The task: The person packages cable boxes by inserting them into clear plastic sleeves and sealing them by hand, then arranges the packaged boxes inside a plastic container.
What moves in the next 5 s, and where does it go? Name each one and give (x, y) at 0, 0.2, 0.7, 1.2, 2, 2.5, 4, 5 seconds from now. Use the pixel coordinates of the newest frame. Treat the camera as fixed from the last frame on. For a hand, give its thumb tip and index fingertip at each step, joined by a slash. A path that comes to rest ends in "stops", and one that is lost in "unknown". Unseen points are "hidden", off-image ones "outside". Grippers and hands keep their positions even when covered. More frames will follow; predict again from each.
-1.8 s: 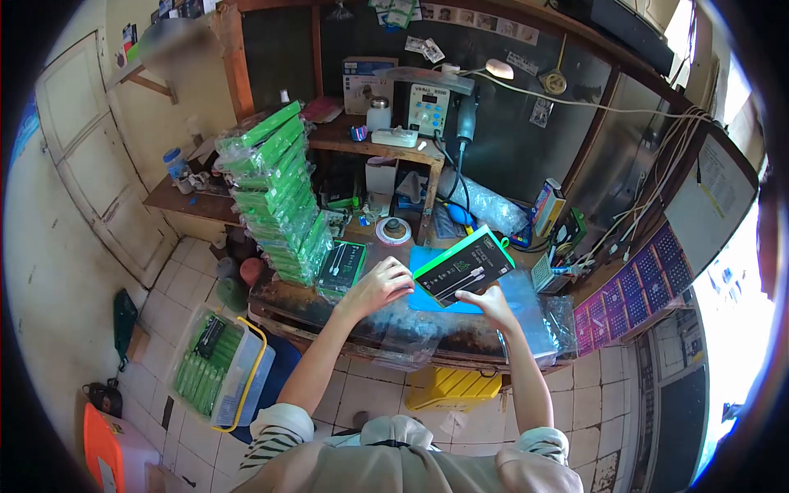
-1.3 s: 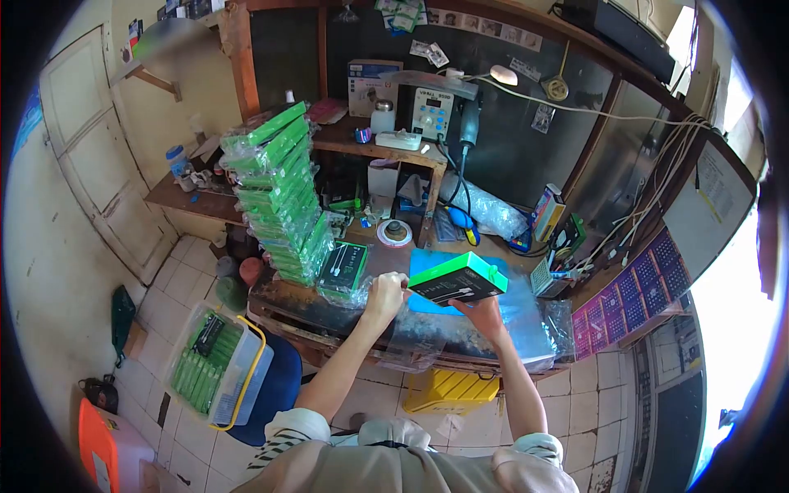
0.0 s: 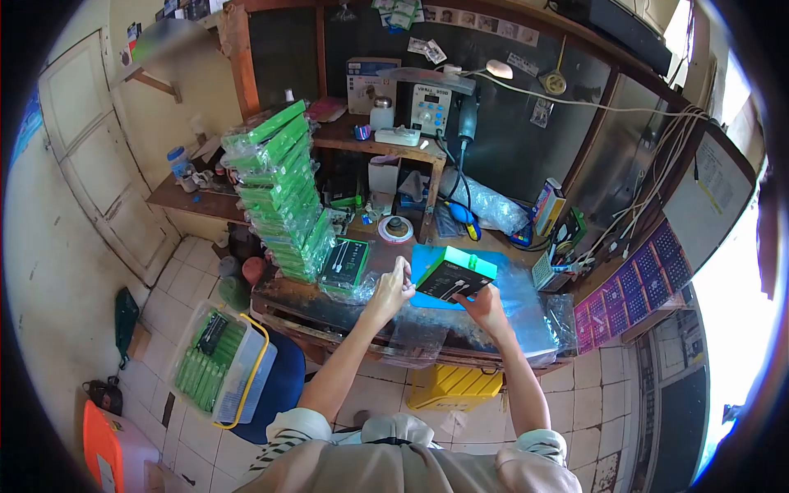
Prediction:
green and black cable box: (456, 275) (453, 274) (451, 270) (461, 259) (456, 260) (450, 249) (438, 268) (429, 303)
clear plastic sleeve: (417, 330) (416, 331) (414, 328) (413, 327) (410, 325) (408, 322) (423, 326) (430, 299)
left hand: (412, 285)/(406, 272) (412, 285)/(399, 273) (408, 279)/(396, 271) (418, 282)/(416, 251) (426, 281)/(423, 254) (425, 277)/(416, 236) (419, 290)/(419, 231) (430, 260)/(418, 234)
right hand: (455, 295)/(460, 281) (453, 295)/(457, 282) (449, 291)/(453, 276) (458, 283)/(468, 262) (454, 287)/(468, 255) (451, 288)/(468, 251) (457, 291)/(470, 235) (467, 250)/(466, 247)

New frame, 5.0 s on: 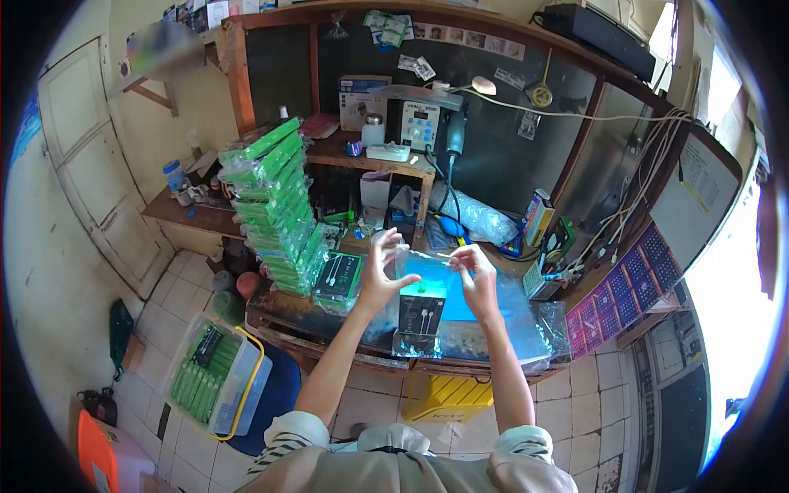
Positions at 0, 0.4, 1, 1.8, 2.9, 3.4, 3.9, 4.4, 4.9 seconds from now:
green and black cable box: (420, 312) (431, 320) (429, 312) (435, 319) (431, 314) (384, 329) (273, 385) (203, 377) (191, 344)
clear plastic sleeve: (422, 308) (437, 283) (429, 276) (439, 287) (431, 310) (384, 327) (272, 383) (203, 377) (191, 344)
left hand: (420, 270)/(408, 246) (430, 271)/(430, 271) (419, 278)/(413, 266) (425, 275)/(418, 276) (428, 310)/(419, 304) (382, 335)/(370, 332) (262, 396)/(264, 396) (189, 407)/(164, 396) (190, 359)/(179, 350)
right hand: (457, 261)/(455, 257) (469, 264)/(483, 245) (452, 265)/(443, 273) (464, 279)/(466, 292) (448, 323)/(452, 315) (407, 334)/(405, 341) (295, 406)/(302, 391) (228, 380)/(218, 365) (206, 330)/(194, 322)

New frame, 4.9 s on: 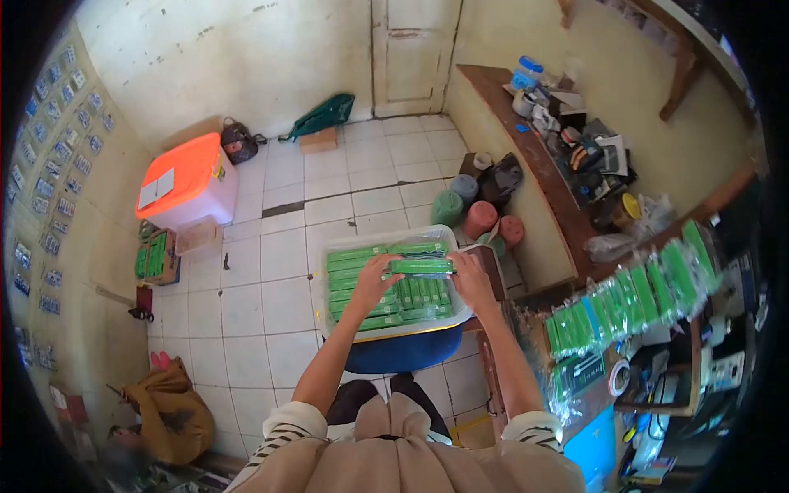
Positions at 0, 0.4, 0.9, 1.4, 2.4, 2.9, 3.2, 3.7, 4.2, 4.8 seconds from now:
clear plastic container with yellow handle: (394, 286) (394, 286) (394, 286) (394, 286) (394, 286) (394, 286) (394, 286) (394, 286) (391, 287) (393, 314)
left hand: (400, 277)/(399, 256) (394, 264)/(390, 248) (403, 269)/(399, 252) (400, 268)/(394, 251) (389, 269)/(382, 254) (403, 261)/(396, 227) (400, 263)/(397, 226) (369, 263)/(347, 234) (325, 293)/(313, 274) (324, 322)/(313, 304)
right hand: (450, 276)/(450, 257) (441, 258)/(437, 240) (446, 258)/(441, 247) (442, 252)/(436, 243) (443, 251)/(437, 241) (438, 260)/(433, 227) (436, 260)/(431, 222) (447, 266)/(463, 236) (458, 279)/(463, 266) (463, 313)/(468, 298)

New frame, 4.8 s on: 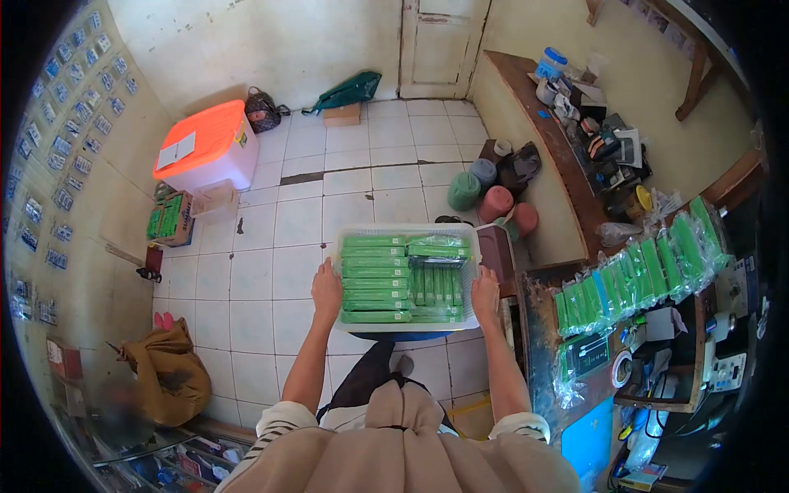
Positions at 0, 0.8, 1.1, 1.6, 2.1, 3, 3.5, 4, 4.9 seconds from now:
green and black cable box: (586, 355) (586, 355) (586, 355) (586, 363) (628, 389) (620, 421) (597, 415) (585, 421) (579, 451)
crinkled clear plastic wrapper: (574, 376) (574, 376) (574, 376) (575, 382) (618, 406) (636, 410) (603, 417) (588, 418) (636, 429)
left hand: (337, 277)/(328, 258) (499, 380)/(513, 374) (548, 392)/(561, 380) (571, 362)/(563, 346) (607, 414)/(612, 399) (626, 426)/(630, 402) (601, 418)/(591, 392) (581, 412)/(582, 404) (630, 418)/(640, 399)
right hand: (475, 281)/(482, 267) (489, 419)/(494, 411) (547, 430)/(556, 422) (574, 387)/(591, 383) (596, 443)/(606, 438) (582, 486)/(586, 481) (587, 463)/(589, 456) (583, 458)/(582, 454) (597, 479)/(604, 478)

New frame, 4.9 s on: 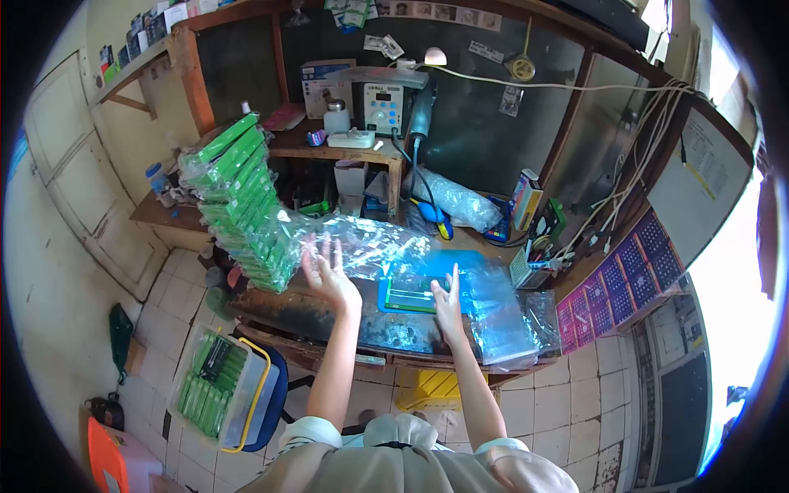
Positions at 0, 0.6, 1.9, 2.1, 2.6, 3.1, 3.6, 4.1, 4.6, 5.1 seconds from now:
crinkled clear plastic wrapper: (351, 244) (431, 276) (498, 227) (488, 223) (480, 213) (474, 211) (479, 209) (471, 210) hidden hidden
left hand: (320, 255)/(308, 242) (418, 308)/(414, 286) (484, 221)/(480, 210) (481, 212)/(478, 208) (470, 208)/(470, 207) (467, 209)/(468, 209) (469, 207)/(469, 206) (463, 210)/(463, 210) (473, 217)/(474, 206) (462, 265)/(463, 251)
right hand: (434, 282)/(457, 266) (436, 294)/(439, 280) (500, 238)/(505, 226) (487, 229)/(487, 216) (479, 216)/(484, 207) (470, 216)/(468, 208) (476, 217)/(481, 208) (466, 213)/(469, 205) (474, 232)/(472, 216) (508, 305)/(513, 293)

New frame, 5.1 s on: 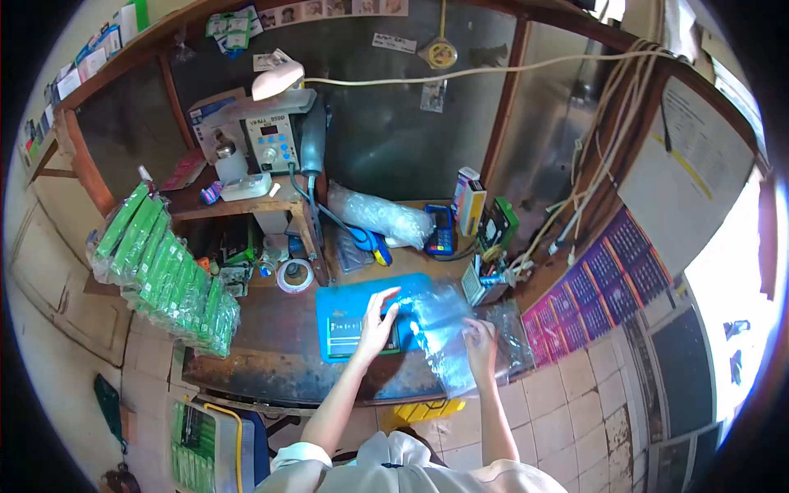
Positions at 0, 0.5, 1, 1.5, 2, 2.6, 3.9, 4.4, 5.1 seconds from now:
clear plastic sleeve: (444, 335) (454, 341) (459, 342) (383, 330) (296, 338) (291, 343) (258, 349) (249, 352) (249, 372)
left hand: (398, 307)/(397, 289) (451, 362)/(454, 349) (439, 330)/(421, 319) (347, 335)/(338, 313) (282, 323)/(274, 310) (320, 314)/(319, 299) (248, 299)/(245, 291) (229, 305)/(225, 311) (248, 313)/(243, 311)
right hand: (463, 336)/(466, 321) (463, 364)/(471, 359) (481, 340)/(483, 339) (418, 346)/(410, 342) (342, 342)/(331, 338) (329, 356)/(314, 351) (278, 298)/(279, 295) (281, 316)/(289, 317) (270, 322)/(280, 320)

